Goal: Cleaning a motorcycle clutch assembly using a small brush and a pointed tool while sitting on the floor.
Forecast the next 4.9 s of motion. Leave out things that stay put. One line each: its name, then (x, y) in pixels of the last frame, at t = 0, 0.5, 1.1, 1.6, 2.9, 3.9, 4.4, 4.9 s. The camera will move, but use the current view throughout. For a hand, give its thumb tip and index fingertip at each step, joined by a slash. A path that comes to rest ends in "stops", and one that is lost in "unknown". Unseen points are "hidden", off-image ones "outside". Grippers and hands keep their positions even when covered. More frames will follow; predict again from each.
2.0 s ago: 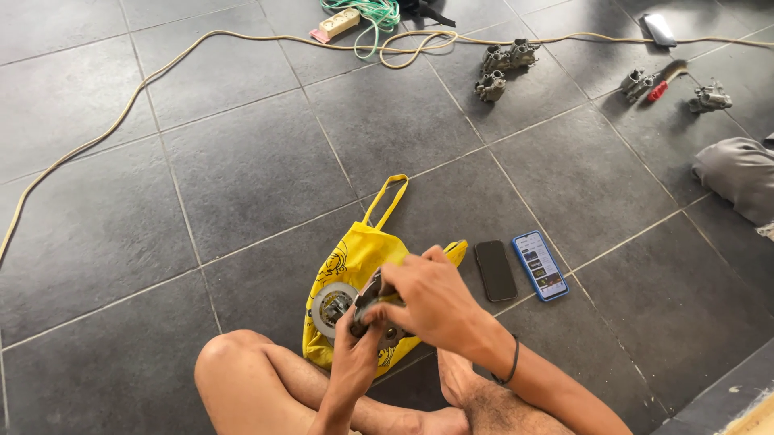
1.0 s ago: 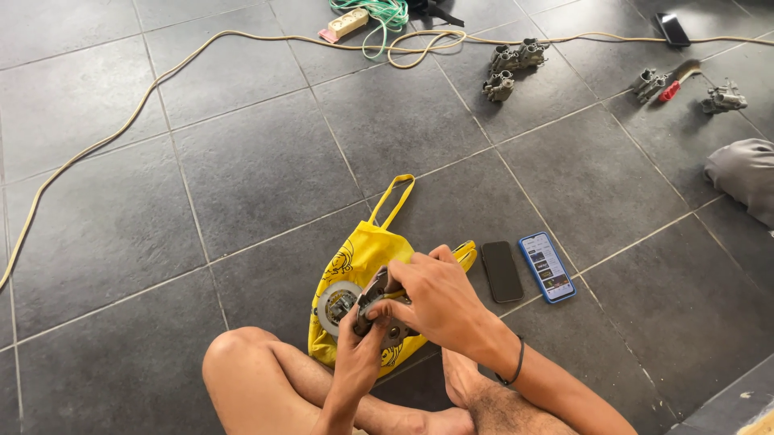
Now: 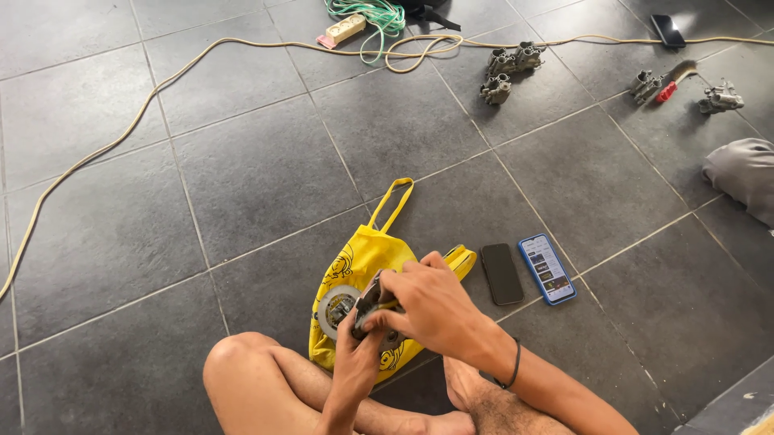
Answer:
small yellow-handled brush: (418, 280) (418, 279) (435, 268) (434, 269) (436, 271) (430, 275) (420, 279) (414, 280)
right hand: (364, 326)/(391, 307) (369, 322)/(388, 305) (376, 302)/(403, 286) (377, 304)/(403, 289) (377, 307)/(405, 292) (371, 316)/(400, 301) (367, 326)/(390, 306) (363, 324)/(383, 304)

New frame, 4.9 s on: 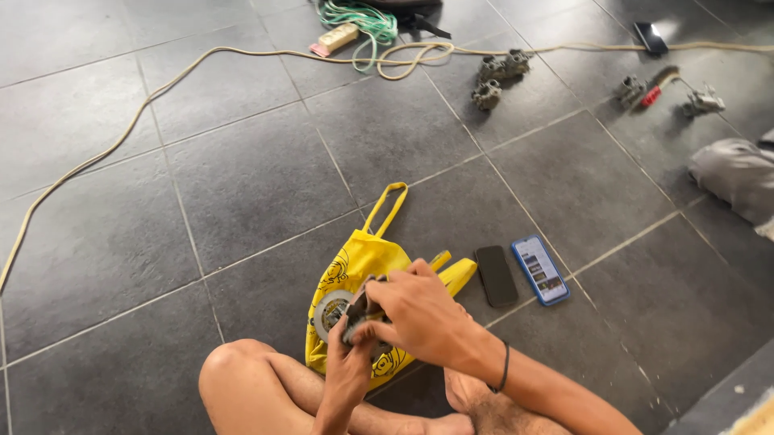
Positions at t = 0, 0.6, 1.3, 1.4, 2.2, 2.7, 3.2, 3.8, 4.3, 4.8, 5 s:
small yellow-handled brush: (405, 285) (418, 271) (424, 270) (417, 281) (410, 289) (410, 285) (416, 284) (423, 283) (421, 281) (432, 276) (432, 276)
left hand: (371, 330)/(365, 311) (367, 326)/(366, 309) (376, 323)/(372, 302) (378, 327)/(366, 296) (378, 327)/(372, 290) (373, 330)/(365, 293) (378, 332)/(372, 301) (380, 333)/(370, 297) (379, 330)/(375, 303) (384, 325)/(378, 288) (389, 327)/(383, 292)
right hand: (355, 331)/(375, 310) (357, 303)/(387, 290) (365, 300)/(392, 287) (356, 323)/(386, 309) (354, 335)/(380, 317) (360, 326)/(378, 309) (356, 326)/(381, 305) (362, 322)/(391, 303) (367, 314)/(394, 300) (375, 301)/(403, 289) (371, 307)/(403, 292)

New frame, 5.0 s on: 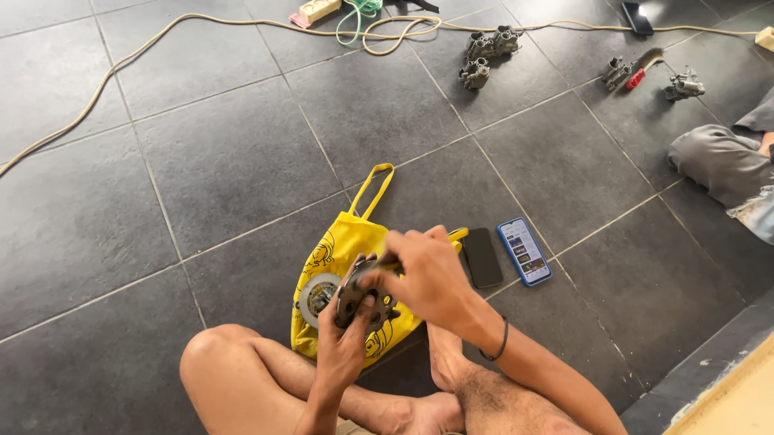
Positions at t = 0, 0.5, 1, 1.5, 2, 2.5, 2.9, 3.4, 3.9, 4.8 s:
round metal clutch assembly with holes: (364, 294) (364, 297) (356, 294) (358, 298) (356, 301) (362, 297) (353, 302) stops
small yellow-handled brush: (418, 254) (422, 255) (413, 251) (416, 254) (412, 262) (409, 271) (406, 269) (398, 273) (393, 276) (402, 279)
left hand: (372, 304)/(367, 269) (374, 305)/(366, 269) (364, 301)/(359, 272) (365, 305)/(360, 277) (367, 311)/(365, 282) (369, 317)/(371, 279) (360, 309)/(377, 286) (360, 311)/(354, 271) (355, 309)/(358, 271) (358, 315)/(371, 293)
right hand: (356, 284)/(389, 269) (361, 281)/(390, 268) (354, 281)/(386, 268) (355, 285)/(384, 270) (360, 293)/(381, 280) (351, 311)/(379, 296) (345, 311)/(378, 290) (340, 321)/(371, 293) (340, 322)/(369, 301) (341, 336)/(374, 308)

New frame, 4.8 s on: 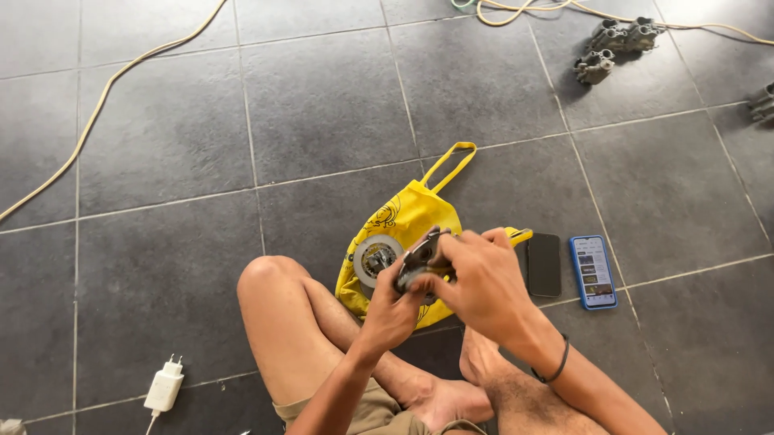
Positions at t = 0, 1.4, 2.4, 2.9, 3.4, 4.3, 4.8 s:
round metal clutch assembly with holes: (421, 263) (400, 290) (392, 292) (396, 291) (407, 277) (395, 265) (389, 262)
small yellow-handled brush: (478, 251) (569, 275) (561, 270) (558, 256) (468, 270) (470, 273) (459, 271)
left hand: (424, 274)/(443, 256) (408, 291)/(397, 281) (386, 294)/(387, 277) (398, 284)/(377, 273) (415, 257)/(392, 241) (348, 264)/(374, 234) (341, 270)/(365, 236)
right hand: (405, 287)/(441, 272) (564, 256)/(559, 258) (529, 253)/(570, 235) (529, 244)/(567, 229) (432, 273)/(447, 271) (426, 281)/(444, 279) (424, 275)/(439, 277)

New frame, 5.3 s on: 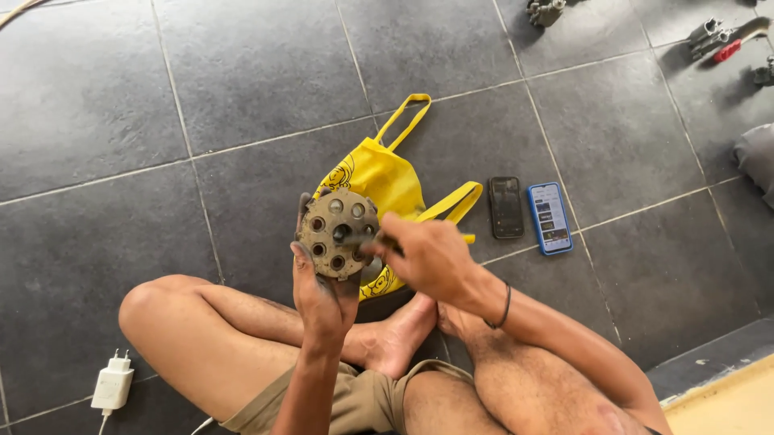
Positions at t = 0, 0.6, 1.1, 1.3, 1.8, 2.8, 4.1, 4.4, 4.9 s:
round metal clutch assembly with holes: (340, 233) (337, 230) (334, 233) (335, 232) (325, 234) (317, 228) (329, 232) (328, 233) (324, 241)
small yellow-handled brush: (409, 239) (407, 247) (403, 249) (396, 253) (391, 256) (395, 245) (387, 253) (405, 251) (516, 246)
left hand: (287, 243)/(321, 204) (287, 235)/(324, 200) (281, 245)/(304, 203) (279, 242)/(308, 201) (274, 245)/(285, 201) (256, 242)/(285, 197) (267, 242)/(290, 202) (263, 241)/(298, 202) (258, 237)/(303, 216)
right hand: (373, 247)/(392, 249) (368, 254)/(385, 254) (363, 257)/(382, 255) (357, 264)/(379, 258) (353, 263)/(375, 259) (355, 250)/(379, 248) (349, 262)/(372, 259) (370, 254)/(391, 246) (493, 235)/(515, 211)

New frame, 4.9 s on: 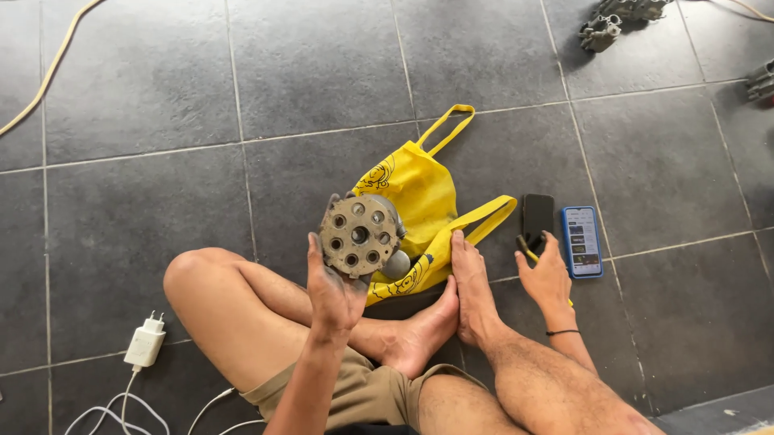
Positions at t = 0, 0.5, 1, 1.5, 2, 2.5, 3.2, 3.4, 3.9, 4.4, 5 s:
round metal clutch assembly with holes: (359, 234) (380, 234) (381, 232) (379, 234) (382, 232) (380, 232) (382, 237) (387, 243) (388, 246) (359, 251) (365, 254)
small yellow-handled brush: (542, 268) (476, 236) (438, 248) (435, 265) (439, 257) (430, 250) (432, 244) (428, 249) (425, 239) (410, 250) (408, 241)
left hand: (300, 222)/(342, 209) (334, 227)/(366, 213) (334, 233)/(370, 218) (333, 230)/(368, 215) (335, 231)/(372, 216) (333, 232)/(369, 219) (332, 231)/(371, 215) (328, 231)/(377, 219) (387, 239)/(388, 219) (304, 241)/(346, 211) (296, 249)/(349, 221)
right hand: (520, 255)/(545, 234) (462, 248)/(465, 234) (408, 249)/(425, 251) (393, 271)/(413, 268) (400, 260)/(415, 259) (396, 252)/(414, 253) (397, 251)/(409, 252) (396, 253)/(410, 249) (392, 237)/(410, 236) (366, 253)/(375, 250) (367, 244)/(386, 242)

